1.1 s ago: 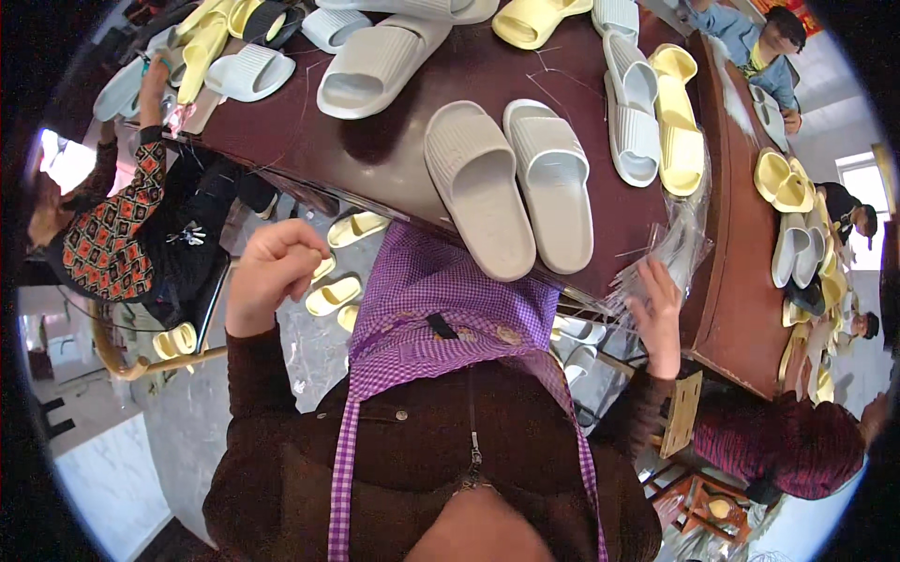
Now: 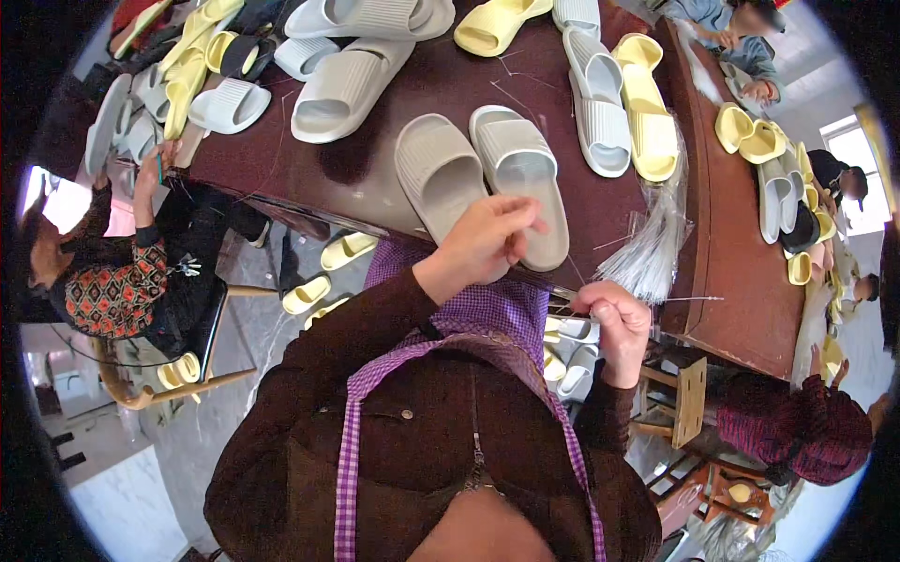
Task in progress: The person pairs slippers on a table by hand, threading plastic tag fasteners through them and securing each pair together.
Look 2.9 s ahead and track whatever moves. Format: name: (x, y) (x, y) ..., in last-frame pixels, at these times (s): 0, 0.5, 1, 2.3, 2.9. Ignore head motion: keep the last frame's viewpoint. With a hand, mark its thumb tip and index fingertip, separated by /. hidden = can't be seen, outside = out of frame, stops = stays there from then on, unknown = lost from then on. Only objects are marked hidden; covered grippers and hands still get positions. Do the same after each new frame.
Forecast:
thin clear plastic tag fastener: (640, 298) (602, 300) (540, 280) (521, 160) (509, 125)
left hand: (530, 208)/(541, 211) (517, 225)/(532, 221) (490, 268)/(507, 274) (468, 169)/(479, 175) (478, 170)/(488, 175)
right hand: (599, 304)/(587, 302) (616, 309)/(595, 314) (569, 273)/(568, 292) (553, 154)/(556, 150) (519, 103)/(528, 107)

